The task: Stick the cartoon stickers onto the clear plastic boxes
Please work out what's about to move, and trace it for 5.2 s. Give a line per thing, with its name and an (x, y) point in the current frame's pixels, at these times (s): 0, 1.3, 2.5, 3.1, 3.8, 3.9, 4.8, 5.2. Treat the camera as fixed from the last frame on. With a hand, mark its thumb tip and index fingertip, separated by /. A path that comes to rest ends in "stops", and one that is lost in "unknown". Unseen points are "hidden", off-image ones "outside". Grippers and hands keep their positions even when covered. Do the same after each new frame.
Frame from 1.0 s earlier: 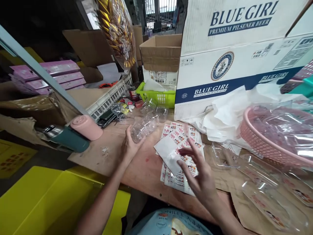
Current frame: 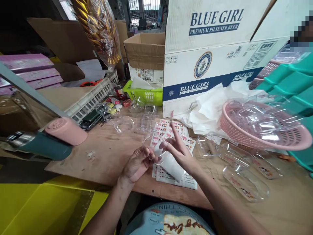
clear plastic box: (153, 147) (169, 153) (169, 153) (170, 155) (181, 159) (189, 160) (243, 154) (243, 154)
cartoon sticker: (172, 116) (177, 153) (172, 155) (172, 156) (179, 161) (188, 165) hidden hidden
left hand: (148, 149)/(150, 155) (172, 159)/(172, 150) (174, 162)/(174, 152) (168, 153)/(172, 154) (180, 160)/(179, 157) (189, 167)/(189, 163) (169, 152)/(164, 141) (171, 154)/(168, 151)
right hand: (165, 143)/(172, 122) (208, 172)/(184, 155) (191, 171)/(179, 160) (186, 170)/(176, 161) (186, 174)/(193, 149) (193, 176)/(200, 149) (193, 151)/(193, 134) (191, 153)/(190, 144)

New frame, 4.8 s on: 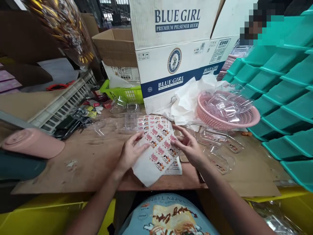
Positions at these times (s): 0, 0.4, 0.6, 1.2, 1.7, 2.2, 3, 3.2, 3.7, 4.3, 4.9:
partly used cartoon sticker sheet: (155, 155) (157, 155) (157, 159) (155, 157) (159, 158) (147, 155) stops
clear plastic box: (104, 127) (104, 127) (104, 127) (104, 127) (104, 127) (104, 127) (99, 130) (132, 139) (147, 140) (146, 143) (146, 142)
cartoon sticker: hidden hidden hidden (157, 138) (159, 140) (156, 135) (159, 142) (157, 112) (153, 141) (150, 146) (149, 145)
left hand: (151, 146)/(147, 137) (152, 147)/(151, 146) (155, 145)/(156, 147) (153, 146)/(152, 145) (156, 146)/(155, 144) (160, 148)/(162, 134) (112, 134)/(113, 135) (134, 145)/(134, 143) (152, 146)/(151, 139) (154, 151)/(153, 145) (148, 145)/(152, 144)
right hand: (171, 141)/(172, 126) (171, 143)/(169, 135) (157, 149)/(154, 144) (163, 137)/(162, 142) (160, 140)/(161, 145) (163, 141)/(158, 139) (160, 147)/(163, 128) (144, 157)/(159, 120) (172, 159)/(160, 146) (166, 157)/(156, 147) (162, 155)/(154, 147)

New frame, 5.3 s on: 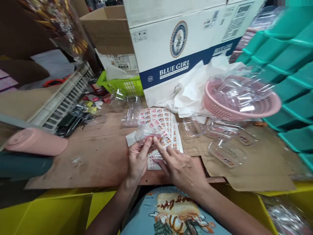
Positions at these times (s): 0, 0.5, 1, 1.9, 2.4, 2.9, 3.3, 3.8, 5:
partly used cartoon sticker sheet: (147, 138) (147, 138) (156, 138) (158, 158) (159, 155) (161, 157) (169, 155) stops
clear plastic box: (149, 136) (186, 140) (222, 127) stops
clear plastic box: (131, 116) (131, 116) (131, 116) (131, 116) (131, 116) (131, 116) (131, 116) (131, 116) (131, 132)
clear plastic box: hidden hidden hidden hidden hidden hidden hidden (131, 112) (137, 129)
cartoon sticker: (151, 140) (184, 147) hidden hidden hidden hidden hidden hidden hidden
cartoon sticker: hidden hidden hidden hidden (161, 136) (183, 123) (160, 134) (181, 126) (147, 98)
left hand: (150, 140)/(152, 139) (176, 144)/(185, 149) (150, 140)/(150, 140) (159, 141)/(162, 141) (161, 140)/(162, 138) (149, 141)/(151, 133) (162, 146)/(164, 132) (129, 128)/(129, 120) (116, 128)/(116, 128)
right hand: (159, 160)/(156, 139) (192, 150)/(197, 127) (181, 134)/(184, 120) (161, 139)/(158, 141) (164, 138)/(162, 140) (188, 119)/(185, 123) (178, 132)/(173, 125) (189, 127)/(191, 127) (139, 142)/(147, 111)

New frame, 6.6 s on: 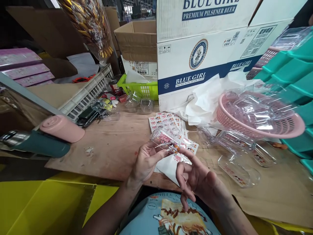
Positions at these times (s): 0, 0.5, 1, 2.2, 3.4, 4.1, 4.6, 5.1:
partly used cartoon sticker sheet: (175, 159) (175, 159) (175, 159) (175, 159) (176, 162) (178, 171) (171, 171) (183, 171)
clear plastic box: (165, 141) (164, 141) (165, 141) (204, 153) (296, 174) stops
cartoon sticker: (170, 144) (166, 145) (166, 145) (199, 157) (295, 177) stops
cartoon sticker: hidden hidden hidden hidden hidden hidden (174, 144) (189, 135)
left hand: (171, 152)/(168, 142) (171, 153)/(169, 144) (169, 154)/(168, 143) (195, 147)/(204, 162) (170, 153)/(171, 142) (176, 145)/(173, 143) (172, 147)/(173, 147) (175, 145)/(178, 140)
right hand: (212, 173)/(178, 150) (202, 171)/(176, 150) (197, 172)/(175, 150) (224, 167)/(242, 140) (178, 147)/(182, 130) (192, 146)/(190, 143) (174, 145)/(172, 148) (192, 138)/(190, 139)

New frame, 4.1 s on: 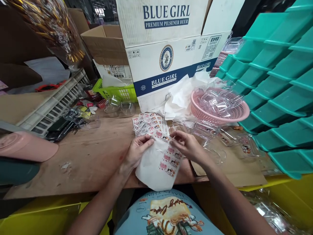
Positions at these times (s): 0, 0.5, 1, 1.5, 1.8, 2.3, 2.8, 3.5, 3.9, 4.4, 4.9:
partly used cartoon sticker sheet: (159, 164) (152, 167) (161, 164) (158, 162) stops
clear plastic box: (142, 125) (142, 125) (142, 125) (142, 125) (140, 121) (149, 136) (171, 134) (158, 143) (147, 136) stops
clear plastic box: hidden hidden hidden hidden (138, 121) (145, 137) (125, 138) stops
cartoon sticker: hidden (154, 141) (165, 130) (160, 134) (167, 111) (160, 116) (189, 109) (161, 108) (156, 136) (151, 140) (151, 140)
left hand: (156, 141)/(154, 140) (153, 144)/(155, 144) (155, 141)/(158, 137) (154, 138)/(158, 130) (145, 125)/(134, 111) (144, 129)/(146, 131) (127, 125)/(126, 130) (153, 134)/(159, 139) (154, 140)/(151, 132) (154, 142)/(155, 136) (153, 143)/(155, 135)
right hand: (170, 140)/(169, 137) (154, 142)/(154, 145) (168, 132)/(167, 134) (171, 133)/(170, 135) (171, 132)/(174, 119) (144, 156)/(155, 126) (161, 151)/(186, 114) (164, 156)/(165, 115) (174, 159)/(163, 138) (169, 158)/(159, 143) (167, 158)/(158, 143)

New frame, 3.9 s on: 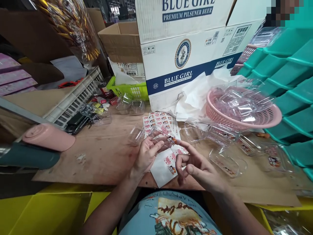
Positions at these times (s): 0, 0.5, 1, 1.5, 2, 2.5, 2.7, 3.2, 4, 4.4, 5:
partly used cartoon sticker sheet: (167, 165) (167, 165) (167, 165) (167, 165) (167, 165) (167, 165) (167, 165) (167, 165) (164, 142) (171, 164) (164, 163)
clear plastic box: (158, 137) (159, 139) (160, 138) (161, 138) (162, 140) (160, 138) (161, 139) (190, 143) hidden hidden hidden
cartoon sticker: (168, 138) (162, 142) (162, 142) (163, 141) (164, 142) (162, 140) (162, 140) (181, 149) hidden hidden hidden
left hand: (166, 142)/(162, 133) (165, 145)/(167, 138) (165, 145)/(166, 137) (165, 146)/(166, 138) (158, 138)/(163, 139) (159, 139)/(163, 137) (159, 138)/(163, 138) (175, 143)/(175, 145) (158, 146)/(155, 138) (158, 149)/(158, 143) (160, 145)/(161, 148)
right hand: (188, 167)/(176, 141) (182, 164)/(171, 145) (180, 163)/(169, 146) (177, 161)/(169, 145) (175, 159)/(169, 146) (167, 158)/(171, 141) (171, 160)/(172, 140) (193, 151)/(203, 128) (182, 141)/(187, 122) (173, 147)/(172, 125) (163, 149)/(160, 146)

